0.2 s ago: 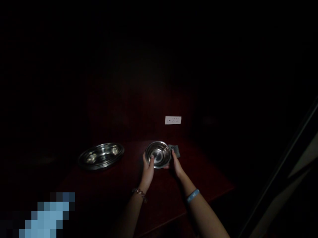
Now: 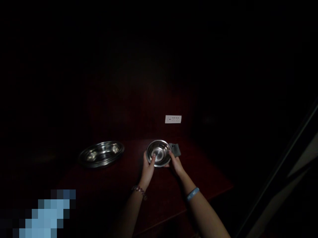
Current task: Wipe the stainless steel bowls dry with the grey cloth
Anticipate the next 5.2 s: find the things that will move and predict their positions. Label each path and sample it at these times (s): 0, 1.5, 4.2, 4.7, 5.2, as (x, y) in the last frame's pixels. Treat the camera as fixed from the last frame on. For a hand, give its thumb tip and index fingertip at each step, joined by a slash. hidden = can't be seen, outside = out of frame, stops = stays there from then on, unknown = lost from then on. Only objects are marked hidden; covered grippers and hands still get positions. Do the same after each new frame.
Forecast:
small stainless steel bowl: (159, 153) (158, 152) hidden (152, 164) hidden
grey cloth: (175, 150) (180, 148) (168, 154) (155, 157) (155, 159)
right hand: (169, 152)/(167, 150) (174, 152)/(182, 144) (167, 156)/(166, 152) (156, 167)/(154, 154) (154, 170)/(151, 165)

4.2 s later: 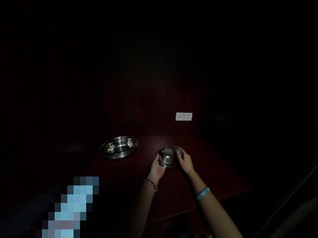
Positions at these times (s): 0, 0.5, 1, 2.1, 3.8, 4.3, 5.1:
small stainless steel bowl: hidden (163, 159) hidden (172, 158) (164, 154) stops
grey cloth: (178, 151) (167, 153) (166, 155) (181, 147) (179, 152) (184, 151) (181, 154)
right hand: (178, 152)/(177, 148) (168, 162)/(165, 150) (166, 165)/(163, 160) (185, 150)/(183, 144) (185, 150)/(182, 149) (191, 148)/(187, 147) (188, 146)/(182, 149)

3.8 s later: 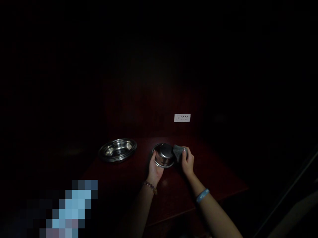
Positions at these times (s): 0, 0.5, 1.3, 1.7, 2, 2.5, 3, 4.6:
grey cloth: (178, 153) (183, 152) (180, 156) (179, 156) (180, 157) (179, 158) (178, 160) (176, 163)
right hand: (184, 151)/(181, 150) (190, 148)/(186, 148) (186, 147)/(181, 150) (185, 148)/(177, 149) (185, 148)/(178, 150) (184, 149)/(176, 152) (180, 147)/(174, 156) (177, 154)/(175, 155)

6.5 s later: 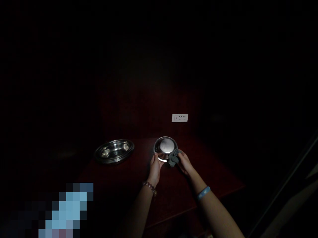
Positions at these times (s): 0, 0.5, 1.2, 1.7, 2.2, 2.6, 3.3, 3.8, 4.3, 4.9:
small stainless steel bowl: (165, 149) (163, 154) (168, 149) (161, 152) (162, 155) (164, 159) (161, 153) (164, 154) (165, 158) (168, 148)
grey cloth: (173, 158) (174, 158) (177, 153) (168, 161) (172, 159) (176, 158) (169, 160) (174, 156) (177, 157) (176, 152)
left hand: (158, 153)/(161, 152) (151, 154)/(156, 154) (159, 153)/(164, 151) (161, 152)/(157, 151) (159, 151)/(157, 150) (161, 152)/(161, 152) (160, 151)/(156, 149) (162, 151)/(159, 148) (163, 152)/(162, 149) (159, 151)/(165, 149)
right hand: (176, 152)/(175, 151) (175, 153)/(174, 151) (179, 151)/(179, 150) (171, 158)/(170, 156) (174, 154)/(172, 154) (176, 153)/(175, 155) (172, 158)/(172, 154) (176, 153)/(175, 151) (177, 153)/(176, 154) (179, 151)/(179, 149)

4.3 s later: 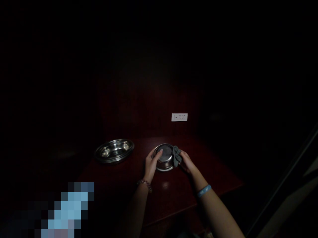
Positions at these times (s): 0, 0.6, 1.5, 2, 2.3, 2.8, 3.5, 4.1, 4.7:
small stainless steel bowl: (165, 157) (167, 147) (164, 154) (166, 160) (167, 163) (165, 155) (164, 152) (165, 158) (170, 163)
left hand: (162, 151)/(161, 148) (159, 150)/(165, 148) (161, 151)/(158, 148) (160, 151)/(162, 151) (161, 152)/(164, 152) (154, 149)/(161, 148) (161, 150)/(160, 149) (162, 152)/(162, 150) (166, 154)/(167, 152)

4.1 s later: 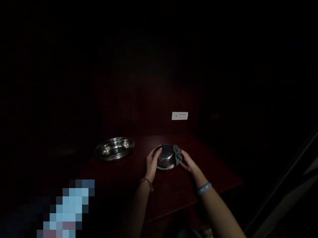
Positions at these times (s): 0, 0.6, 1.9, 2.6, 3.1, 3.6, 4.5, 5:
small stainless steel bowl: (165, 157) (170, 161) (164, 149) (164, 148) (166, 151) (169, 157) (164, 159) (161, 154)
grey cloth: (177, 155) (180, 153) (180, 148) (175, 151) (177, 150) (179, 149) (166, 158) (164, 155)
left hand: (162, 150)/(163, 148) (166, 152)/(168, 150) (169, 153)/(163, 143) (168, 151)/(164, 151) (161, 148)/(167, 149) (165, 149)/(171, 149) (160, 150)/(166, 150) (149, 151)/(155, 148)
right hand: (178, 152)/(176, 150) (179, 149)/(176, 148) (186, 147)/(181, 145) (176, 151)/(176, 144) (178, 150)/(178, 143) (181, 149)/(181, 144) (164, 165)/(162, 153) (165, 164)/(162, 154)

